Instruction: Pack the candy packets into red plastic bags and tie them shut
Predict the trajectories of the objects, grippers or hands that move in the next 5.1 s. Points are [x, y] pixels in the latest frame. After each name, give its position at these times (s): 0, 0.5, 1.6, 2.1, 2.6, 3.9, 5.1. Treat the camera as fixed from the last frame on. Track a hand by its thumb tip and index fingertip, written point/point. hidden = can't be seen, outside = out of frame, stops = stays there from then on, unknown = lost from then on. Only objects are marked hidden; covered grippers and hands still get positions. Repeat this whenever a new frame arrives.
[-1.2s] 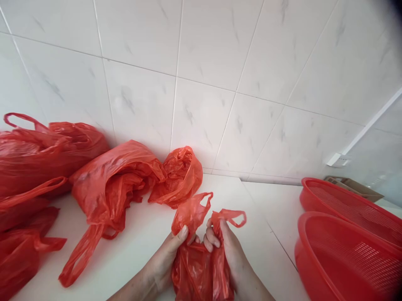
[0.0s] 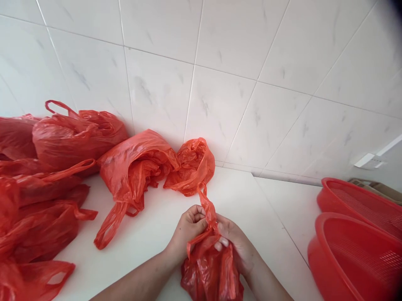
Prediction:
red plastic bag: [210, 268] [213, 274] [212, 277] [227, 258] [229, 257] outside outside
left hand: [212, 216]/[207, 216] [227, 246]/[225, 226] [212, 241]/[223, 238] outside outside [27, 243]/[1, 218] unknown
right hand: [220, 223]/[207, 216] [221, 218]/[216, 217] [218, 235]/[210, 220] [236, 213]/[232, 209] [242, 207]/[241, 198] [221, 222]/[218, 219] [222, 220]/[217, 220]

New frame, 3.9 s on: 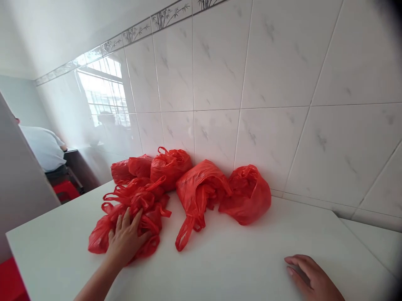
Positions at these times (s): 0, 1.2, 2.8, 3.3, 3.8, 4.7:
red plastic bag: [138, 234] [150, 237] stops
red plastic bag: hidden hidden [306, 252] [282, 236] [293, 238] [300, 247]
right hand: [290, 269]/[286, 264] [292, 265]/[284, 263] [338, 254]/[329, 259] [317, 260]/[338, 283] [368, 263]/[360, 269] [306, 300]/outside

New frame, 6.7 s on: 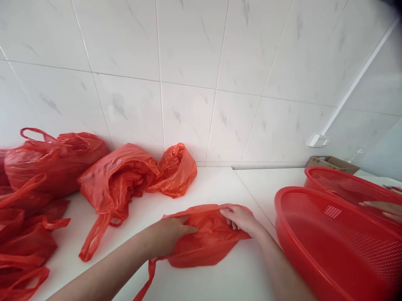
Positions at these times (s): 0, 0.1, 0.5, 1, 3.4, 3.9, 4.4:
red plastic bag: [204, 237] [205, 236] [208, 226] [206, 227] [201, 243] [209, 239] [214, 239]
right hand: [222, 210]/[219, 215] [222, 211]/[219, 214] [218, 218]/[219, 214] [218, 217]/[217, 215] [353, 285]/[331, 249] unknown

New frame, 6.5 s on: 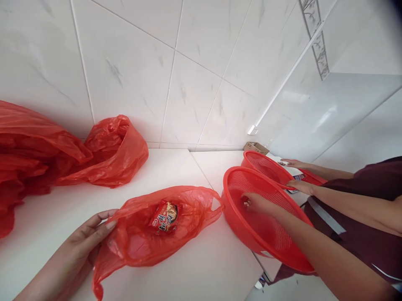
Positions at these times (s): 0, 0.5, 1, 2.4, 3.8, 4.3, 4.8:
red plastic bag: [160, 227] [160, 227] [159, 229] [166, 230] [148, 218] [153, 207] [142, 227]
handful of small candy packets: [246, 202] [245, 200] [242, 196] [147, 236] hidden hidden hidden
left hand: [123, 227]/[122, 214] [121, 225]/[122, 216] [116, 227]/[123, 218] [119, 249]/[117, 214] [114, 250]/[121, 216] [132, 192]/[136, 188] [133, 193]/[141, 192]

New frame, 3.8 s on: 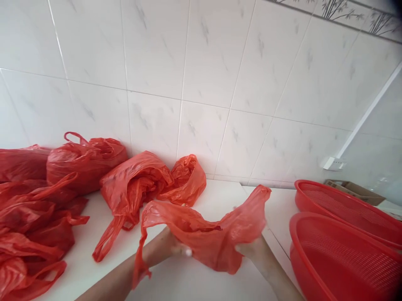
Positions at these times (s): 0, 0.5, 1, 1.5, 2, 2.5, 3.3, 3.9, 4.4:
red plastic bag: [212, 238] [213, 231] [206, 245] [205, 248] [206, 254] [205, 251] [199, 256] [206, 258] [202, 251]
left hand: [191, 255]/[194, 230] [200, 212]/[202, 210] [201, 213]/[206, 215] [194, 214]/[191, 221] [198, 223]/[189, 228] [193, 213]/[192, 225] [197, 214]/[197, 221] [208, 220]/[210, 215] [196, 210]/[199, 210]
right hand: [234, 244]/[229, 219] [232, 208]/[231, 207] [215, 213]/[212, 219] [220, 218]/[220, 217] [232, 203]/[227, 206] [211, 243]/[215, 193] [194, 223]/[194, 209] [205, 211]/[206, 222] [204, 222]/[199, 215]

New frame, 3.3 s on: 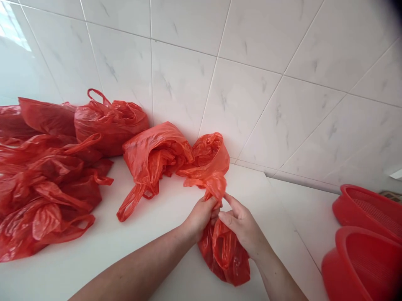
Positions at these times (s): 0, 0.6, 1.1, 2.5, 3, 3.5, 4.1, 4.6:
red plastic bag: [222, 247] [230, 251] [227, 243] [259, 251] [159, 222] [55, 192] [62, 178] [62, 178]
left hand: [221, 200]/[221, 206] [236, 211]/[237, 204] [222, 195]/[224, 196] [263, 286]/[277, 248] unknown
right hand: [220, 211]/[217, 193] [231, 198]/[230, 210] [230, 211]/[223, 201] unknown

